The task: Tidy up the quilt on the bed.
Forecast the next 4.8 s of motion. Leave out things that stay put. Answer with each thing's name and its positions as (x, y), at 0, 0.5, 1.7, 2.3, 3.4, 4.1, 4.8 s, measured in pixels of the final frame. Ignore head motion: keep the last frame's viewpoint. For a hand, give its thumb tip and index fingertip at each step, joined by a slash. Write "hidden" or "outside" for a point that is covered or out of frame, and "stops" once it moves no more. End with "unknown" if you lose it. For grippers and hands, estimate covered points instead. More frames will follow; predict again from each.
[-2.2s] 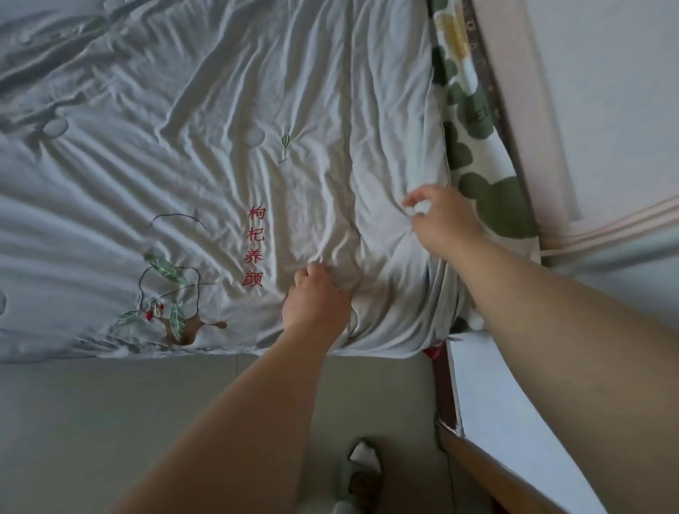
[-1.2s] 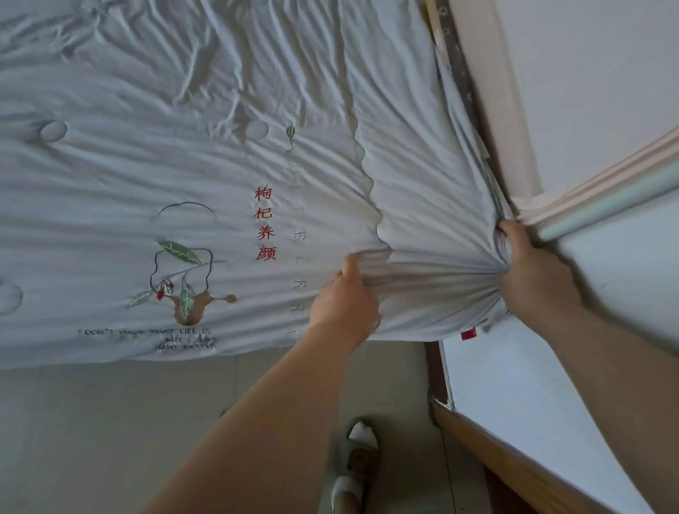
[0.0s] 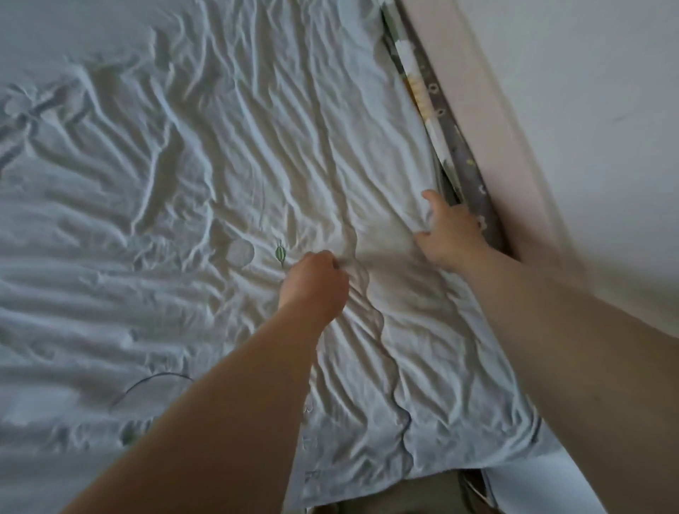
light gray embroidered quilt: (223, 244) (234, 232) (212, 308) (243, 357) (199, 285) (223, 220) (236, 187)
left hand: (334, 268)/(335, 267) (349, 261)/(350, 255) (385, 457)/(337, 407) (351, 463)/(352, 468) (320, 350)/(313, 336) (332, 270)/(324, 273) (331, 236)/(326, 240)
right hand: (416, 231)/(426, 192) (414, 201)/(431, 194) (463, 391)/(478, 329) (590, 414)/(550, 356) (459, 313)/(466, 282) (428, 241)/(419, 218) (452, 220)/(451, 205)

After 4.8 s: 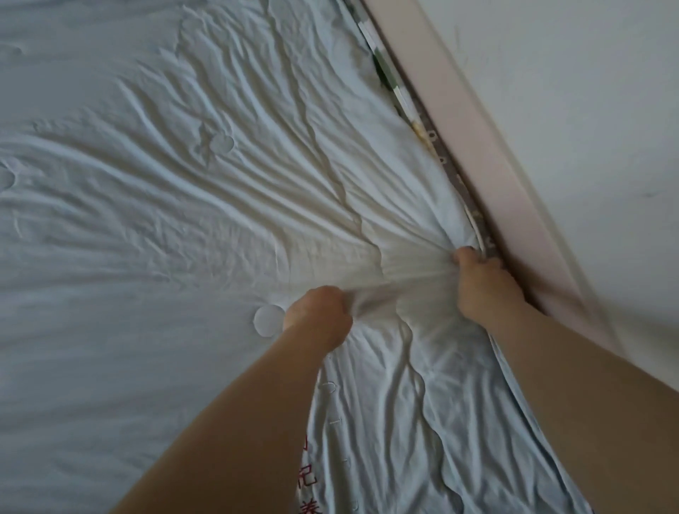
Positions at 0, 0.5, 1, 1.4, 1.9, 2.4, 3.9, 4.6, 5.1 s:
light gray embroidered quilt: (239, 260) (242, 227) (238, 190) (235, 164) (230, 168) (260, 161) (248, 92) (251, 85) (240, 82)
left hand: (343, 304)/(338, 306) (318, 246)/(314, 247) (324, 222)/(285, 191) (317, 228)/(283, 182) (293, 160)/(261, 137) (293, 168)/(263, 145) (275, 91)/(257, 67) stops
right hand: (467, 277)/(463, 259) (420, 195)/(403, 171) (394, 176)/(396, 145) (364, 138)/(347, 103) (368, 99)/(369, 81) (309, 109)/(319, 81) (316, 114)/(326, 86) (316, 113)/(326, 88) (319, 26)/(336, 13)

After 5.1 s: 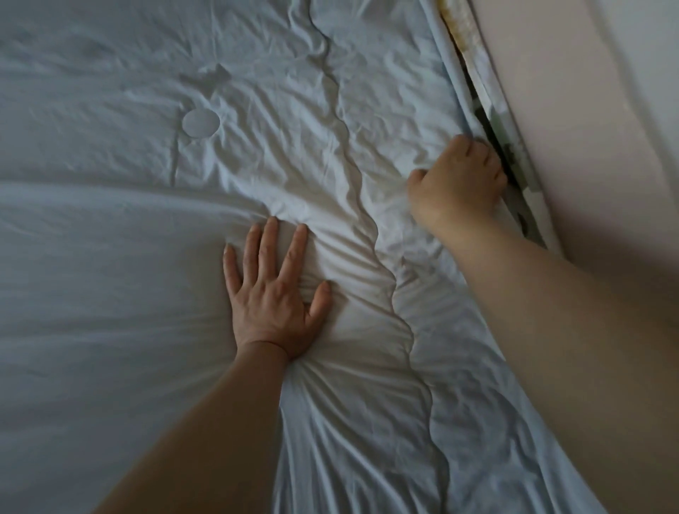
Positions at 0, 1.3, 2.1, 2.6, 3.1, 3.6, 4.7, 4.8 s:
light gray embroidered quilt: (271, 254) (257, 192) (243, 118) (221, 131) (236, 99) (230, 112) (224, 103) (226, 93)
left hand: (326, 280)/(300, 224) (326, 284)/(303, 229) (286, 162)/(263, 118) (285, 161)/(262, 116) (285, 163)/(262, 120) (286, 164)/(264, 121) (267, 95)/(245, 50) (262, 71)/(237, 26)
right hand: (425, 165)/(460, 141) (367, 165)/(393, 120) (355, 72)/(366, 71) (301, 33)/(326, 12) outside (322, 73)/(341, 37) (351, 58)/(366, 22) (351, 56)/(367, 23)

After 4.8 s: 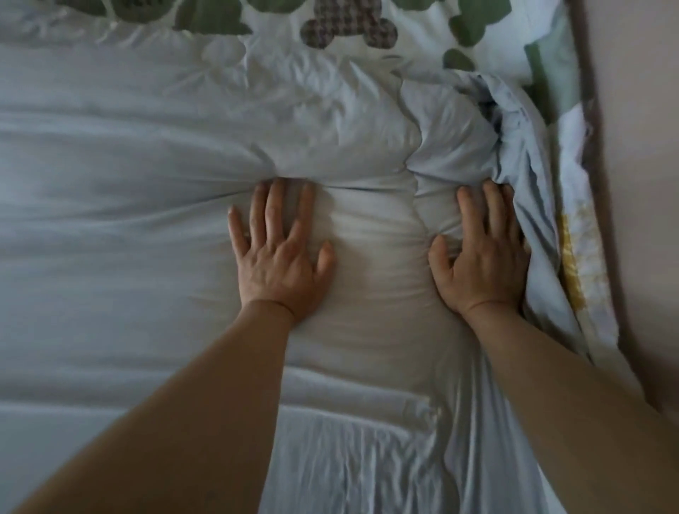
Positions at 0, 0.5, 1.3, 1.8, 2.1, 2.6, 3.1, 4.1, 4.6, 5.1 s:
light gray embroidered quilt: (281, 270) (291, 249) (273, 241) (291, 203) (281, 179) (289, 183) (296, 176) (290, 145) (266, 140) (261, 170)
left hand: (327, 246)/(304, 188) (326, 245)/(304, 191) (325, 245)/(302, 190) (324, 248)/(302, 189) (325, 252)/(304, 193) (324, 251)/(304, 192) (325, 247)/(304, 189) (317, 170)/(308, 119) (313, 171)/(306, 117) (310, 169)/(300, 126)
right hand: (440, 234)/(466, 187) (441, 235)/(467, 189) (373, 70)/(385, 81) outside outside (401, 106)/(431, 60) (396, 133)/(428, 90) (397, 134)/(427, 91) outside (349, 59)/(361, 53)

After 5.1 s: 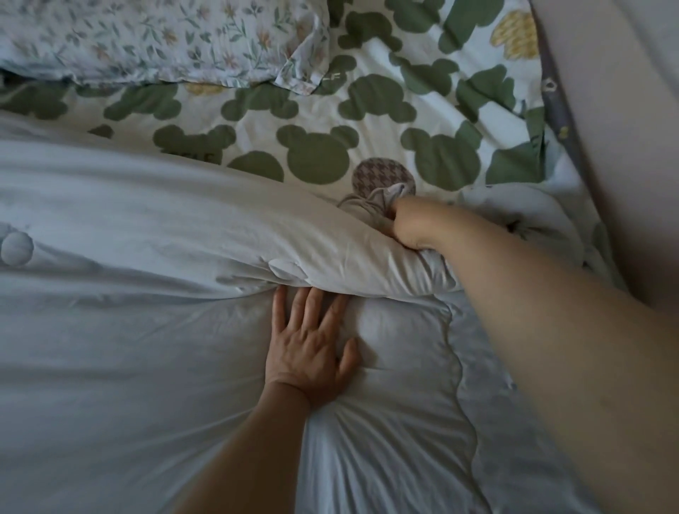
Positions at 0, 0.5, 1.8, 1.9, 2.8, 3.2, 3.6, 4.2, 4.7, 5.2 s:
light gray embroidered quilt: (297, 334) (303, 253) (319, 257) (321, 256) (324, 209) (311, 198) (303, 180) (299, 175) (278, 174) (269, 173)
left hand: (351, 343)/(339, 292) (351, 347)/(340, 282) (349, 343)/(339, 281) (348, 345)/(339, 282) (328, 200)/(311, 164) (326, 205)/(311, 173) (327, 208)/(311, 172) (327, 208)/(312, 171) (313, 176)/(292, 143) (216, 93)/(209, 77)
right hand: (386, 227)/(394, 214) (535, 74)/(557, 65) (525, 129)/(551, 100) (442, 157)/(477, 125) (375, 197)/(391, 171) (399, 88)/(400, 52) (421, 44)/(422, 36) (358, 114)/(388, 97) (348, 139)/(372, 114) (347, 138)/(371, 109)

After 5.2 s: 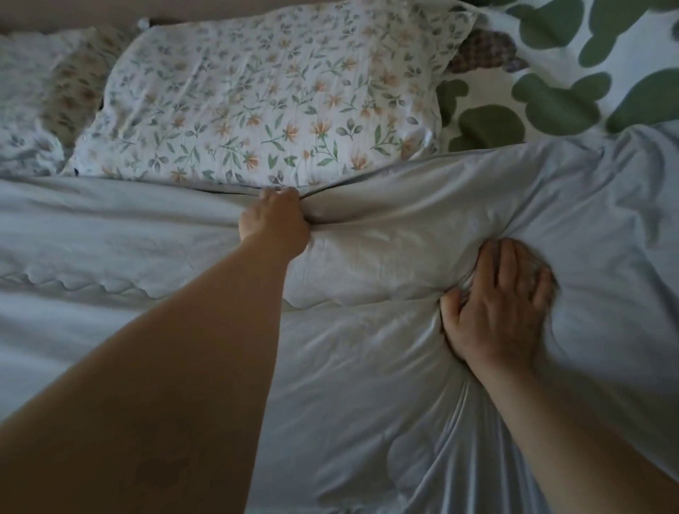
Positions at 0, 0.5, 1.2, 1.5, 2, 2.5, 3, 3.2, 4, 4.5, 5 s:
light gray embroidered quilt: (350, 329) (376, 301) (390, 313) (372, 329) (453, 363) (467, 410) (434, 479) outside outside outside outside
left hand: (294, 221)/(288, 199) (277, 149)/(286, 146) (385, 187)/(369, 146) (430, 353)/(416, 306) (426, 340)/(416, 294) (425, 337)/(415, 293) (524, 464)/(505, 398) outside outside outside outside
right hand: (461, 292)/(497, 250) (460, 291)/(494, 250) (458, 289)/(494, 247) (462, 288)/(493, 249) (492, 356)/(506, 312) (576, 487)/(615, 425) (571, 479)/(598, 412) outside/(614, 478) outside outside outside

